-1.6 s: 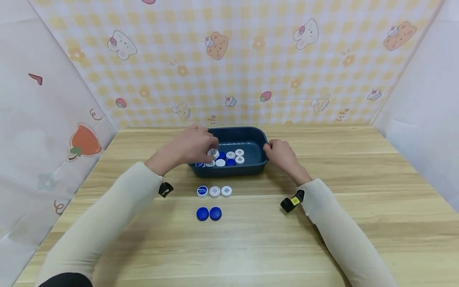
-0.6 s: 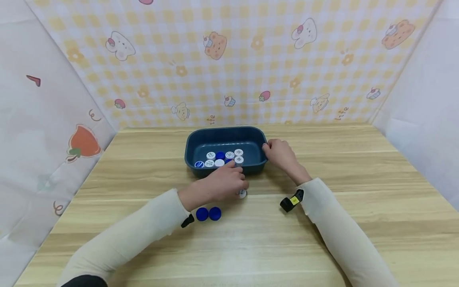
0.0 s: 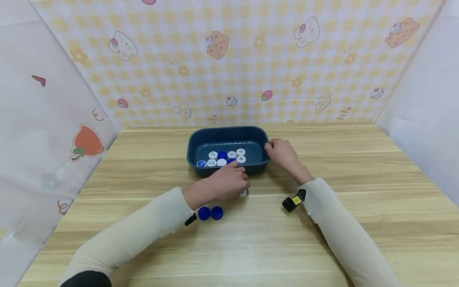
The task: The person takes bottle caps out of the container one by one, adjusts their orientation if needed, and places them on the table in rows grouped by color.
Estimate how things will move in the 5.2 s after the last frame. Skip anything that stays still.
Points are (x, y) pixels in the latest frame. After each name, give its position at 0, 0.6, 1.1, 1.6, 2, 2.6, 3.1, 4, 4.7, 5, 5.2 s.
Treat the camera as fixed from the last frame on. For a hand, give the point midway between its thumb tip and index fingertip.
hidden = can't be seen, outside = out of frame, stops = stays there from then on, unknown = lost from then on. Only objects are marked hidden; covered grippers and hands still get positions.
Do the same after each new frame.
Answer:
white bottle cap with green lettering: (213, 155) (213, 155) (213, 155) (213, 155) (213, 155) (213, 155) (213, 155) (222, 141) (253, 183) (256, 191) (256, 192)
left hand: (241, 192) (227, 160) (204, 156) (204, 160) (205, 159) (204, 160) (206, 152) (220, 143) (252, 185) (255, 191) (254, 192)

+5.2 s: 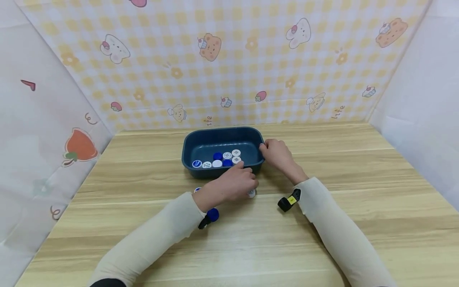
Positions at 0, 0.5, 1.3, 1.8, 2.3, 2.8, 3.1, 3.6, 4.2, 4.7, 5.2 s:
blue bottle cap: (218, 157) (218, 157) (218, 157) (218, 157) (218, 157) (216, 157) (217, 156) (217, 157) (226, 210) (224, 215) (223, 216)
left hand: (250, 193) (220, 160) (179, 154) stops
right hand: (261, 149) (261, 150) (256, 146) (212, 150) (210, 159) (209, 160) (208, 157) (209, 164) (218, 214) (217, 218) (216, 219)

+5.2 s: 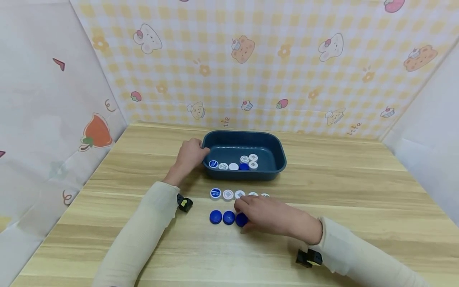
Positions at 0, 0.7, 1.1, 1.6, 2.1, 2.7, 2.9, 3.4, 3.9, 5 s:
white bottle cap with gray round logo: (245, 159) (245, 159) (245, 159) (242, 160) (241, 152) (271, 178) (277, 189) (277, 198) stops
right hand: (238, 223) (245, 153) (239, 160) (238, 159) (237, 153) (266, 182) (272, 193) (272, 201) (265, 203) (258, 155)

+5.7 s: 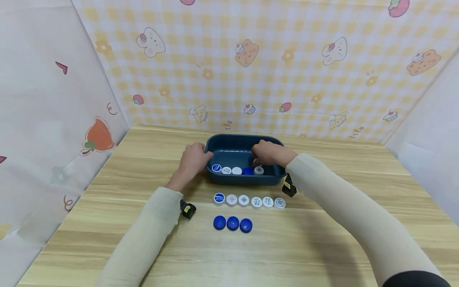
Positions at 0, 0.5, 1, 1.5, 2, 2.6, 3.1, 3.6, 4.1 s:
white bottle cap with small emblem: (257, 163) (266, 152) (291, 177) (293, 197) (291, 201) stops
right hand: (251, 163) (261, 154) (285, 181) (288, 202) (286, 205) (285, 205) (285, 197) (257, 166) (226, 163)

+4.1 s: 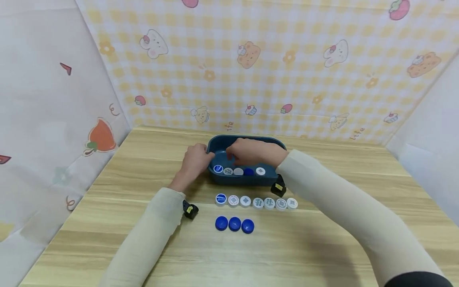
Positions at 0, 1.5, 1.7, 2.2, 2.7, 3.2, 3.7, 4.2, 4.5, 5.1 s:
white bottle cap with blue top label: (218, 169) (222, 161) (223, 178) (222, 207) (220, 210) stops
right hand: (227, 164) (218, 165) (219, 181) (217, 211) (215, 215) (213, 212) (213, 208) (227, 163) (225, 172) (223, 172)

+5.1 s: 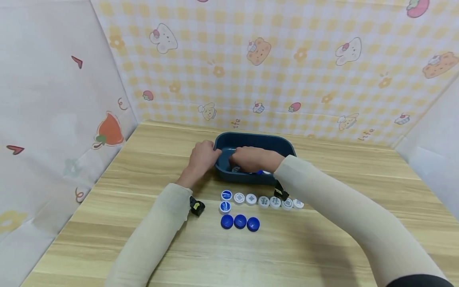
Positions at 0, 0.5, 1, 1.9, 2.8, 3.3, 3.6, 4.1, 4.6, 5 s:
white bottle cap with green lettering: (236, 169) (235, 167) (240, 202) (238, 212) stops
plain white bottle cap: (247, 170) (247, 170) (247, 170) (247, 170) (247, 170) (247, 170) (246, 170) (246, 168) (254, 165) (254, 195)
right hand: (230, 170) (230, 170) (235, 205) (234, 215) (238, 207) (242, 167) (241, 171) (241, 170) (250, 168) (251, 199)

